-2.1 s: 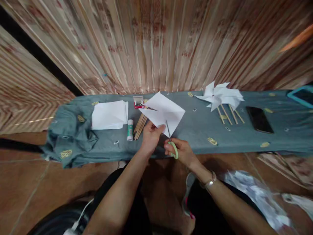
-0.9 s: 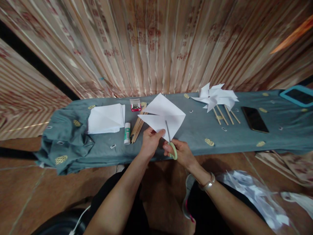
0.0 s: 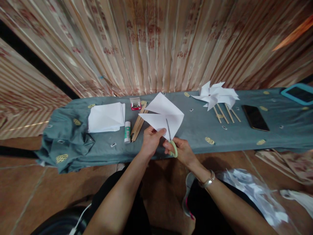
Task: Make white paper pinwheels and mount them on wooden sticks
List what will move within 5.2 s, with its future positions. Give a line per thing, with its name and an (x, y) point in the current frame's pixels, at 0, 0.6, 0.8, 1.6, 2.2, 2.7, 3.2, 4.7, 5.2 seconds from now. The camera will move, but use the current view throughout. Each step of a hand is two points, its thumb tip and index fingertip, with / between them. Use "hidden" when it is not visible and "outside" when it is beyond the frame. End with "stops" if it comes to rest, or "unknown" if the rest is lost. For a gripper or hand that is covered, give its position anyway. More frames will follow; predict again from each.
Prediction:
white paper square with diagonal cuts: (162, 114) (154, 111) (155, 113) (174, 130) (153, 117) (145, 113) stops
green-handled scissors: (172, 142) (181, 152) (194, 144) (201, 130) (185, 127) (168, 145) stops
left hand: (167, 129)/(164, 128) (158, 126)/(154, 122) (156, 129)/(152, 125) (160, 130)/(163, 132) (157, 125)/(148, 116) (150, 121)/(142, 113) (151, 123)/(143, 114) stops
right hand: (162, 144)/(166, 150) (175, 157)/(173, 160) (189, 148)/(186, 150) (188, 133)/(191, 130) (171, 133)/(175, 128) (162, 150)/(159, 150) (161, 151)/(159, 151) (160, 152)/(160, 152) (159, 153)/(159, 151)

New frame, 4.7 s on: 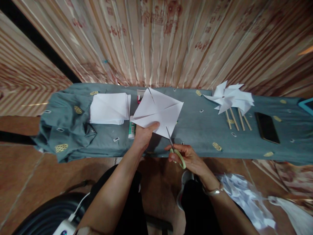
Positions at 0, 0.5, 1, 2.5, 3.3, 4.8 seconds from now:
white paper square with diagonal cuts: (157, 112) (157, 112) (161, 115) (165, 118) (166, 119) (159, 114)
green-handled scissors: (174, 149) (173, 148) (174, 148) (175, 147) (176, 147) (185, 154)
left hand: (162, 122)/(153, 112) (160, 122)/(153, 112) (162, 126)/(155, 116) (166, 129)/(159, 119) (167, 130)/(160, 120) (161, 123)/(154, 114)
right hand: (168, 156)/(166, 153) (167, 157)/(165, 153) (168, 156)/(166, 152) (167, 155)/(165, 152) (166, 152)/(169, 155) (176, 159)/(182, 160)

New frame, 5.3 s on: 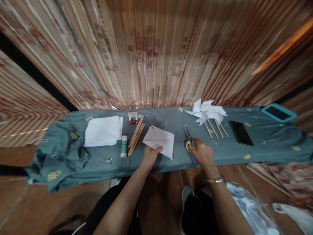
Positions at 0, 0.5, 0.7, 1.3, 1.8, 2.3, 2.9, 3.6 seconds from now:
left hand: (164, 146)/(160, 142) (151, 146)/(148, 135) (154, 152)/(158, 146) (155, 154)/(159, 147) (156, 153)/(158, 145) (156, 153)/(156, 147) (148, 151)/(150, 150) (145, 151)/(148, 146)
right hand: (189, 145)/(193, 141) (183, 140)/(181, 138) (169, 146)/(164, 140) (167, 141)/(167, 137) (165, 138)/(166, 138) (166, 137)/(167, 136) (173, 135)/(171, 136) (177, 134)/(174, 133)

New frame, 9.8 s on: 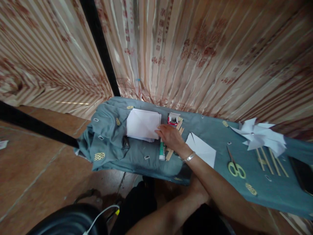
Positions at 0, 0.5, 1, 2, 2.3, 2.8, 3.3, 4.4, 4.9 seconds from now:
green and white glue stick: (162, 149) (162, 149) (187, 144) (235, 168) (224, 171) (231, 158) (232, 157) (216, 148) (213, 148)
white glue stick cap: hidden (163, 139) (191, 133) (239, 157) (212, 163) (203, 157) (166, 140) stops
right hand: (158, 131)/(160, 132) (158, 142)/(165, 140) (189, 138)/(187, 133) (232, 168)/(222, 164) (222, 174)/(216, 164) (233, 158)/(228, 158) (234, 155)/(232, 157) (209, 150)/(209, 149) (207, 150)/(208, 149)

